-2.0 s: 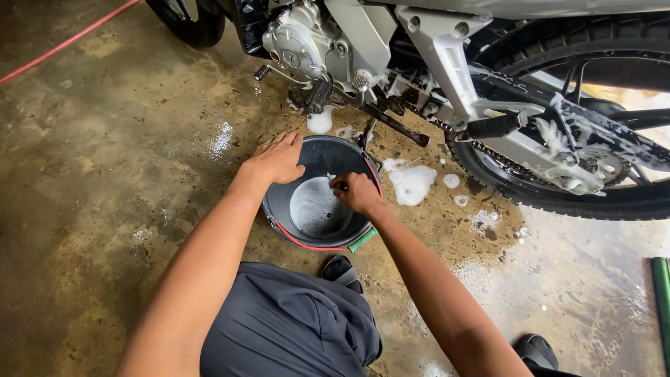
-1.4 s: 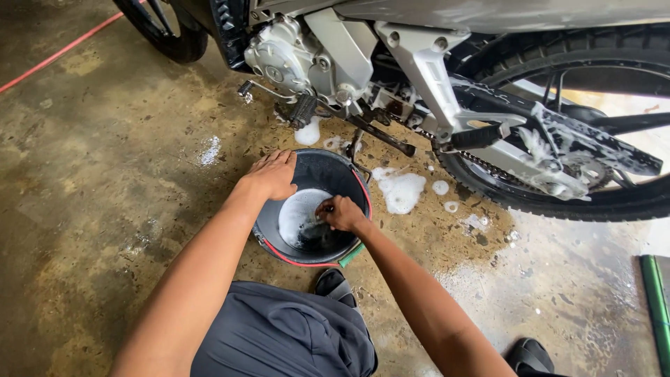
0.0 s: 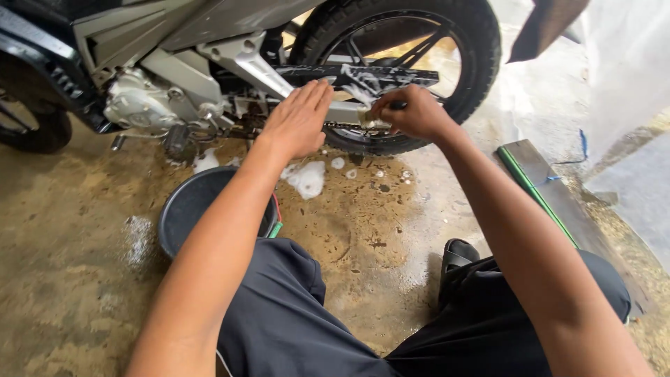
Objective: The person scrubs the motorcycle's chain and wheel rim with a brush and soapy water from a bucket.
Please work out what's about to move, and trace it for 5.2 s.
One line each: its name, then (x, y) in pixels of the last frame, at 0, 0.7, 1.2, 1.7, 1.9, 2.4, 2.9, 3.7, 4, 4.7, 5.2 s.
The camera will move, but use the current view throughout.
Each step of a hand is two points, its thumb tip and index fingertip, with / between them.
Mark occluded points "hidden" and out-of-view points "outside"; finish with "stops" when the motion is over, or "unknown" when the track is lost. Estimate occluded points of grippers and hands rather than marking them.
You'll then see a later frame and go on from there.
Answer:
small paintbrush with black handle: (383, 111) (474, 55) (468, 49) (469, 50) (465, 58) (425, 50) (416, 17) outside outside outside outside
left hand: (313, 129)/(328, 84) (375, 118)/(391, 70) (391, 98)/(404, 46) (374, 70)/(379, 17) (367, 76)/(374, 26) (383, 84)/(378, 44) (393, 22)/outside outside outside outside outside
right hand: (378, 115)/(373, 116) (481, 51)/(474, 52) (473, 52)/(469, 51) (476, 51)/(468, 58) (473, 55)/(464, 64) (425, 47)/(424, 52) (417, 18)/(416, 23) outside outside outside outside

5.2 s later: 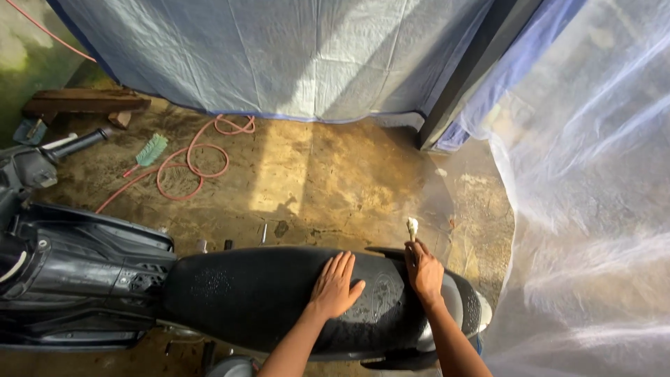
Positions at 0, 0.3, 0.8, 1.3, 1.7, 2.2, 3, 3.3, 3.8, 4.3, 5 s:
small paintbrush with black handle: (412, 234) (411, 231) (414, 235) (414, 237) (412, 238) (415, 227) (418, 215) (415, 211) (399, 216) (421, 249) outside
left hand: (361, 281)/(348, 252) (360, 277)/(349, 249) (361, 283)/(349, 255) (361, 287)/(349, 258) (357, 286)/(346, 256) (359, 275)/(346, 245) (368, 259)/(352, 233) (365, 250)/(351, 225) (357, 252)/(345, 229) (352, 267)/(343, 239) (336, 361)/(338, 340)
right hand: (406, 253)/(407, 247) (406, 247)/(406, 241) (408, 252)/(408, 247) (408, 256)/(409, 249) (406, 253)/(406, 247) (408, 242)/(409, 237) (414, 232)/(414, 227) (411, 225)/(411, 221) (394, 228)/(397, 221) (413, 255)/(415, 250) outside

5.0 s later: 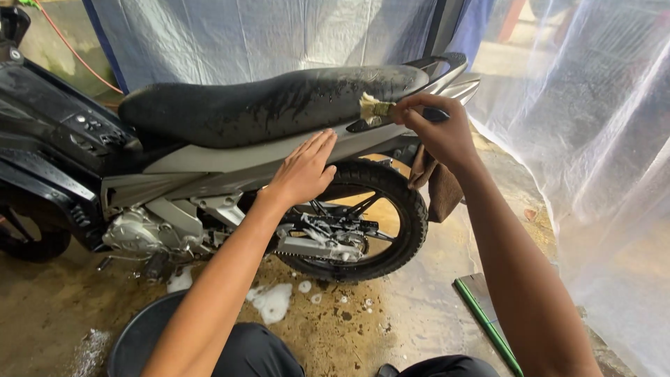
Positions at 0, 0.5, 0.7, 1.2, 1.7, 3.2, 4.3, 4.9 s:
small paintbrush with black handle: (393, 110) (359, 181) (350, 186) (353, 184) (350, 189) (358, 195) (365, 203) (364, 202)
left hand: (332, 167)/(329, 132) (322, 200)/(317, 171) (317, 201)/(309, 175) (312, 200)/(302, 170) (316, 199)/(305, 171) (326, 188)/(309, 169) stops
right hand: (406, 111)/(398, 108) (362, 183)/(359, 179) (348, 187)/(346, 183) (355, 182)/(358, 185) (352, 187)/(355, 189) (361, 200)/(360, 194) (370, 207)/(363, 204) (371, 206)/(365, 203)

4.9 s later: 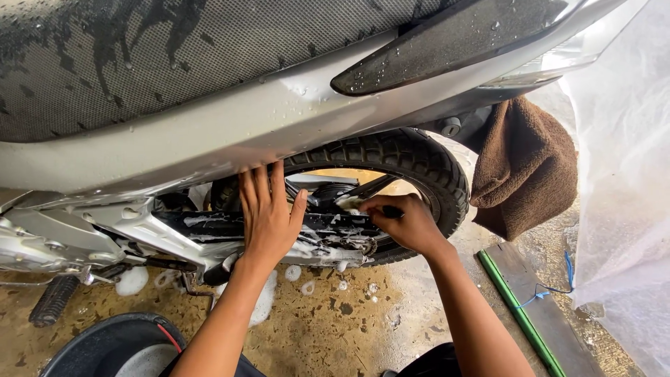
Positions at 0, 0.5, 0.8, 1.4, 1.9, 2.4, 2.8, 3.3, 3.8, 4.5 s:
small paintbrush with black handle: (365, 207) (369, 209) (372, 212) (368, 210) (367, 211) (366, 206) (370, 209) (375, 204) stops
left hand: (304, 194)/(276, 162) (305, 194)/(276, 161) (305, 195)/(276, 161) (306, 195)/(277, 161) (306, 195)/(277, 161) (306, 195)/(277, 161) (307, 195)/(278, 161) (308, 195)/(278, 159) (312, 222)/(283, 171) (301, 219)/(280, 166)

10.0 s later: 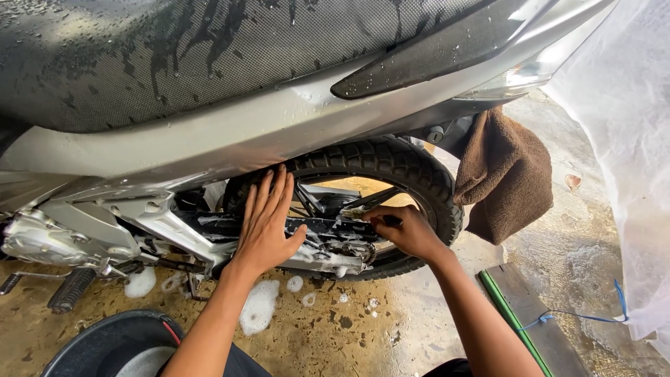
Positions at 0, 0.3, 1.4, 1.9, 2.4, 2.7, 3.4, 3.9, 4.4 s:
small paintbrush with black handle: (368, 218) (369, 215) (365, 206) (357, 207) (361, 206) (362, 209) (362, 206) stops
left hand: (304, 228)/(286, 174) (293, 210)/(256, 165) (295, 212)/(265, 170) (299, 219)/(271, 172) (304, 224)/(277, 171) (299, 215)/(275, 170) stops
right hand: (377, 227)/(368, 218) (373, 224)/(365, 219) (372, 215)/(364, 208) (364, 216)/(356, 209) (370, 216)/(365, 209) (366, 215)/(360, 212) (364, 212)/(357, 210) (366, 212)/(358, 211) (369, 211)/(362, 208)

